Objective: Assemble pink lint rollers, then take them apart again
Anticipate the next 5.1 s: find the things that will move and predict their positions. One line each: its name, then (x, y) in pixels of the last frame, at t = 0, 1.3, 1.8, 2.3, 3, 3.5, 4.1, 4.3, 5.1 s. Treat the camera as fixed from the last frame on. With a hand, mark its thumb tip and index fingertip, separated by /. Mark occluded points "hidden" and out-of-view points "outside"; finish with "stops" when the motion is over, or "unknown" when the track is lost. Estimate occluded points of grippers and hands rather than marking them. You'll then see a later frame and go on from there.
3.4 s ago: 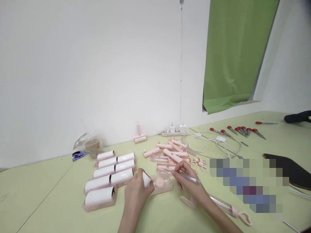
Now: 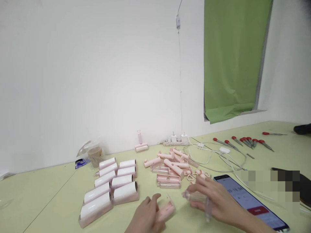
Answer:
clear-handled metal pry tool: (208, 206) hidden hidden (200, 181) hidden hidden hidden (202, 189) (204, 230)
pink roller frame: (165, 212) (164, 203) (164, 203) (162, 192) (159, 177) stops
white lint roll: (141, 149) (141, 149) (141, 149) (141, 149) (141, 149) (141, 149) (169, 206) (163, 182) (164, 229)
translucent roller cover: (141, 150) (141, 150) (141, 150) (141, 150) (141, 150) (141, 150) (169, 210) (165, 202) (158, 200)
pink roller frame: (141, 146) (141, 146) (141, 146) (141, 146) (141, 146) (141, 146) (166, 198) (166, 179) outside
clear handle tube: (140, 138) (140, 138) (140, 138) (140, 138) (140, 138) (140, 141) (167, 188) (184, 177) hidden
pink heart-shaped loop cap: (139, 132) (139, 132) (139, 132) (139, 132) (139, 132) (138, 136) (167, 177) (204, 173) hidden
round pink end cap: hidden hidden hidden hidden hidden hidden hidden (154, 184) (160, 206)

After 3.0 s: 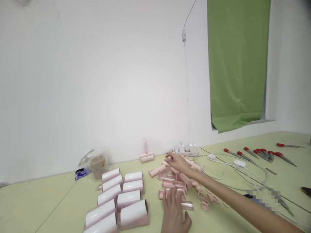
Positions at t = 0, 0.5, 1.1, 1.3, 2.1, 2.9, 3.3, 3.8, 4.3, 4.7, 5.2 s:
clear-handled metal pry tool: hidden hidden hidden (239, 216) outside outside outside outside outside (215, 202) (209, 195)
pink roller frame: (171, 194) (173, 196) (176, 198) (176, 198) (176, 198) (176, 198) (176, 198) (176, 198) (176, 198) (176, 198) hidden
white lint roll: (147, 159) (147, 159) (185, 232) (178, 201) outside outside outside (162, 220) (165, 223) (166, 207) (169, 187)
translucent roller cover: (147, 160) (147, 160) outside (183, 228) (194, 232) stops
pink roller frame: (147, 155) (147, 155) (182, 221) (184, 198) outside outside outside outside stops
clear handle tube: (146, 148) (147, 151) (189, 211) (214, 198) hidden hidden hidden outside stops
pink heart-shaped loop cap: (145, 140) (146, 145) (189, 196) (242, 195) hidden hidden outside outside stops
round pink end cap: hidden hidden hidden (176, 206) outside outside (199, 211) (168, 217) (171, 220) (192, 230) (192, 230)
right hand: (167, 160)/(167, 158) (144, 149)/(146, 147) (184, 204)/(191, 204) (212, 200)/(217, 199) outside outside outside/(213, 225) outside/(198, 226) outside (197, 191)/(200, 203) (179, 222)/(170, 185)

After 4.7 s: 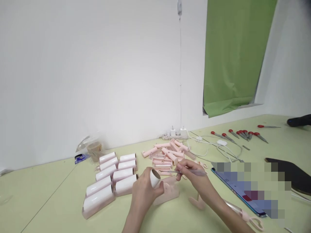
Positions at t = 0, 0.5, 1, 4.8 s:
clear-handled metal pry tool: (189, 172) (186, 167) (184, 164) hidden
white lint roll: (155, 179) (158, 164) (168, 180) (92, 206)
left hand: (158, 182)/(156, 175) (163, 155)/(159, 150) (171, 184)/(169, 171) unknown
right hand: (176, 164)/(178, 173) (160, 187)/(156, 161) (179, 146)/(177, 149) unknown

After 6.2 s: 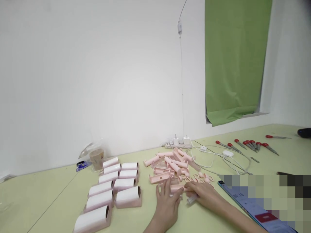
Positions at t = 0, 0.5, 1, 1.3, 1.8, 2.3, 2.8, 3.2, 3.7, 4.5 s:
clear-handled metal pry tool: hidden hidden hidden (201, 153) (197, 159) (203, 164) stops
pink roller frame: (160, 178) (149, 180) stops
white lint roll: (92, 219) (92, 219) (92, 219) (92, 219) (92, 219) (92, 219) (133, 213) (170, 195) (170, 196) (165, 211)
translucent roller cover: (94, 227) (94, 227) (94, 227) (94, 227) (94, 227) (93, 228) (132, 221) (161, 198) (114, 220) (114, 220)
pink roller frame: (177, 189) (183, 186) stops
clear handle tube: (178, 214) (171, 203) (171, 203) (172, 219) (168, 214) (165, 205) (180, 193) stops
left hand: (176, 201)/(181, 189) (154, 203)/(157, 186) (155, 205)/(158, 192) (173, 221)/(179, 213) (168, 224)/(169, 202) (111, 207)/(69, 216) (140, 214)/(120, 192) (165, 204)/(164, 176) (129, 228)/(109, 213) (149, 191)/(153, 185)

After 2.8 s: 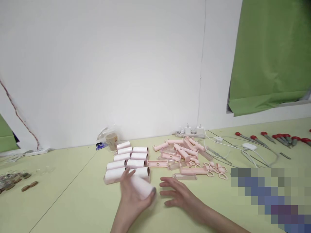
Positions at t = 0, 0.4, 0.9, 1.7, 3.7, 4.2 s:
white lint roll: (142, 188) (177, 178) (176, 179) (171, 191) (163, 202) (162, 196)
translucent roller cover: (141, 194) (168, 180) (127, 191) stops
round pink end cap: hidden hidden (173, 198) hidden (161, 213) (164, 209)
left hand: (148, 190)/(131, 171) (172, 185)/(172, 162) (138, 199)/(122, 185) (157, 173)/(161, 168) (165, 181)/(177, 191) (159, 176)/(165, 178)
right hand: (171, 180)/(162, 181) (176, 175)/(169, 180) (175, 177)/(169, 178) (169, 190)/(167, 204) (165, 185)/(155, 181) (162, 156)/(157, 153)

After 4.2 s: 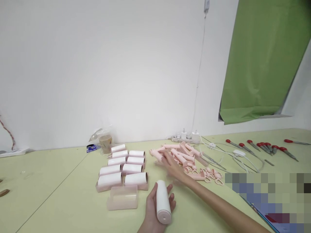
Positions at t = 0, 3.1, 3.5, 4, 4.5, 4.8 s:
pink roller frame: hidden (168, 191) (171, 187) (169, 195) (172, 197) (172, 197)
clear handle tube: (174, 170) (174, 170) (174, 170) (174, 170) (173, 172) (167, 155)
white lint roll: (163, 202) (168, 203) (171, 195) (170, 204) (173, 206) (173, 206)
translucent roller cover: (123, 198) (170, 214) (172, 205) (171, 209) (173, 211) (174, 211)
round pink end cap: (164, 217) (150, 195) hidden hidden hidden hidden
left hand: (160, 181)/(165, 183) (169, 213)/(157, 187) (169, 206)/(154, 182) (168, 209)/(157, 183) (167, 212)/(164, 194) (167, 212)/(161, 189)
right hand: (162, 159)/(157, 156) (176, 196)/(168, 185) (175, 191)/(170, 184) (175, 201)/(170, 193) (173, 171)/(172, 171) (169, 164)/(165, 162)

